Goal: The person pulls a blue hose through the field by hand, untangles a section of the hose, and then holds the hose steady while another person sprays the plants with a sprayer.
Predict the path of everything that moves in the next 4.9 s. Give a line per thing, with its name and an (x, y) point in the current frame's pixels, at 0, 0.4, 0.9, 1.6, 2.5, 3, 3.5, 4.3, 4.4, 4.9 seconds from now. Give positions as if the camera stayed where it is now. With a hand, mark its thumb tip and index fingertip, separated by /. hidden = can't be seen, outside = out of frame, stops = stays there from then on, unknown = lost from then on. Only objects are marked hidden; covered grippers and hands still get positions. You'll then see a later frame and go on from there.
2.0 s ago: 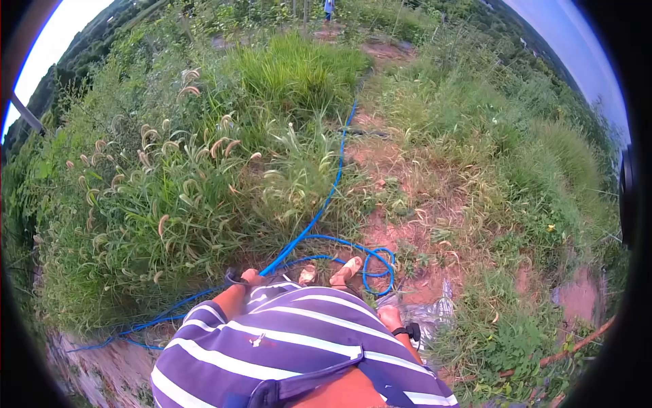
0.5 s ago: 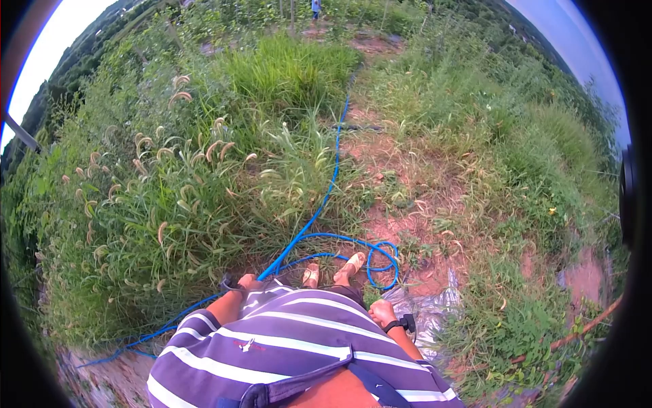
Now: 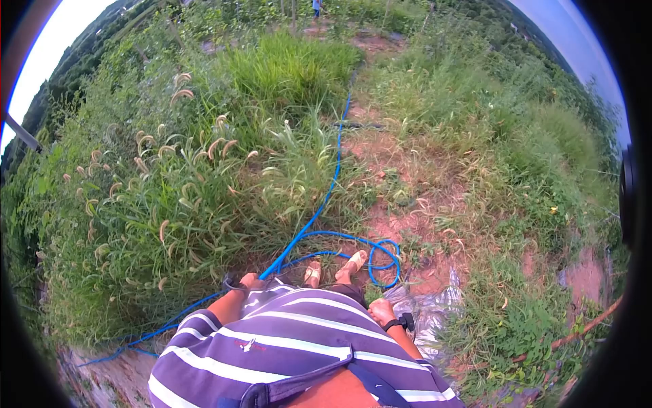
blue hose: (289, 248) (288, 249) (289, 247) (285, 250) (284, 249) (297, 244) (308, 237) (296, 243) (294, 245) (290, 247)
left hand: (264, 285)/(258, 282) (265, 283)/(259, 283) (266, 282)/(260, 280) (268, 285)/(263, 284) (272, 281)/(268, 281) (282, 279)/(278, 281) (296, 269)/(290, 271) (286, 277)/(279, 279) (282, 280)/(275, 280) (275, 281)/(267, 281)
right hand: (370, 304)/(369, 306) (371, 305)/(370, 305) (369, 304)/(368, 305) (370, 301)/(368, 301) (380, 297)/(380, 299) (382, 271)/(381, 273) (399, 275)/(398, 277) (397, 271)/(397, 274) (395, 276)/(395, 280) (381, 300)/(384, 302)

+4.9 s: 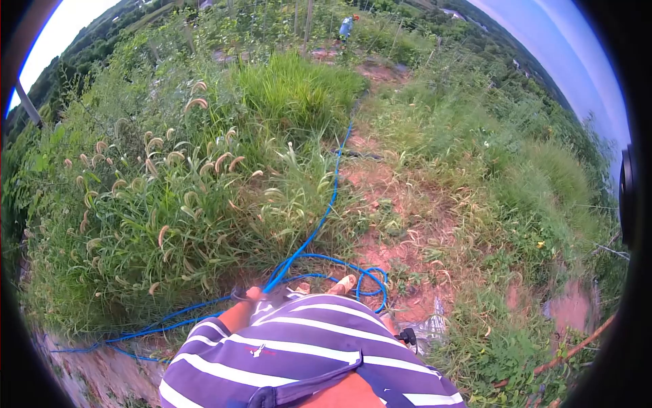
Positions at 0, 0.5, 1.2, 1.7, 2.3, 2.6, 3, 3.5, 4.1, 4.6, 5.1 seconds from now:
right hand: (371, 322)/(373, 325) (367, 321)/(367, 321) (360, 324)/(359, 328) (356, 326)/(356, 328) (359, 325)/(358, 326) (358, 328)/(357, 330) (357, 329)/(356, 333) (361, 326)/(361, 331) (359, 325)/(360, 326) (360, 326)/(359, 332) (358, 327)/(357, 331)

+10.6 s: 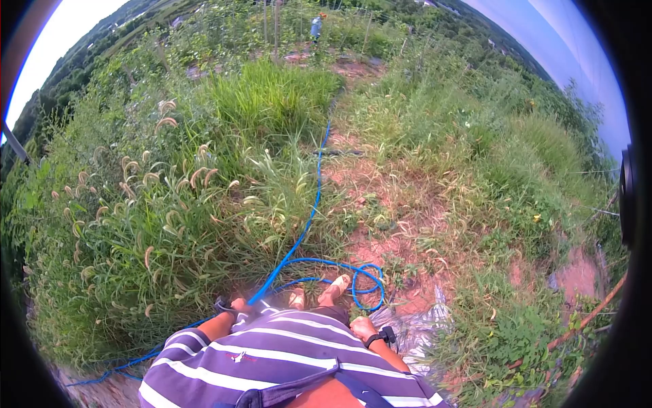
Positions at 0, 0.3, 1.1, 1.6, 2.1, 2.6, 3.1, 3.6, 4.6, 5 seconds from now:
blue hose: (275, 273) (276, 273) (276, 273) (276, 272) (274, 274) (274, 274) (272, 275) (274, 273) (295, 286) (269, 296)
left hand: (254, 310)/(246, 309) (254, 309)/(247, 308) (255, 311)/(247, 310) (255, 309)/(247, 308) (255, 311)/(247, 309) (255, 310)/(248, 310) (254, 310)/(247, 310) (258, 308)/(253, 308) (292, 313)/(280, 321) (253, 343)/(242, 349)
right hand: (350, 324)/(350, 327) (350, 323)/(350, 327) (351, 323)/(351, 325) (352, 322)/(351, 325) (353, 321)/(352, 323) (351, 321)/(350, 323) (351, 321)/(350, 323) (359, 303)/(358, 306) (307, 271)/(299, 268) (302, 263)/(303, 263)

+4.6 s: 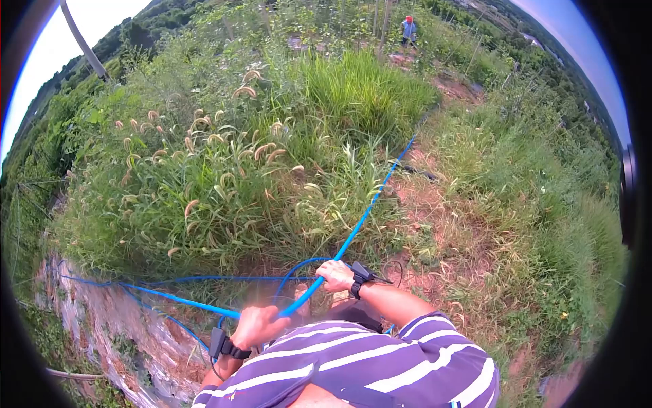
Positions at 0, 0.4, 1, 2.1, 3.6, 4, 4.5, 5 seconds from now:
blue hose: (306, 296) (279, 293) (310, 276) (322, 303) (274, 314) (292, 298) (307, 289) (312, 290)
left hand: (287, 321)/(273, 322) (243, 327)/(231, 327) (292, 309)/(285, 307) (315, 317)/(304, 317) (169, 375)/(171, 378) (234, 363)/(230, 361) (255, 357)/(250, 355) (261, 357)/(257, 356)
right hand: (326, 284)/(321, 278) (324, 276)/(326, 275) (335, 249)/(325, 226) (334, 304)/(325, 297) (344, 256)/(343, 255) (369, 244)/(370, 242) (383, 247)/(382, 246) (390, 257)/(387, 256)

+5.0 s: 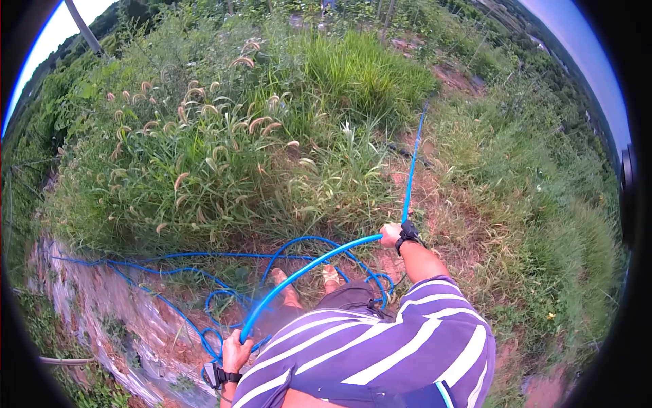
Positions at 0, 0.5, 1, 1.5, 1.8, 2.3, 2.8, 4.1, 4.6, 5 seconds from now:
blue hose: (304, 270) (306, 268) (303, 268) (303, 270) (303, 264) (307, 266) (315, 256) (309, 291) (267, 295) (288, 276)
left hand: (250, 340)/(246, 339) (253, 340)/(246, 338) (257, 340)/(249, 340) (258, 340)/(249, 340) (258, 337)/(248, 338) (261, 335)/(250, 337) (261, 329)/(251, 330) (265, 348)/(253, 345) (213, 346)/(196, 329) (235, 344)/(230, 341)
right hand: (385, 239)/(382, 238) (384, 242)/(384, 240) (385, 241)/(384, 239) (383, 243)/(383, 240) (381, 242)/(382, 241) (386, 245)/(385, 245) (386, 245)/(386, 245) (352, 247)/(351, 244) (325, 292)/(330, 288) (260, 328)/(257, 323)

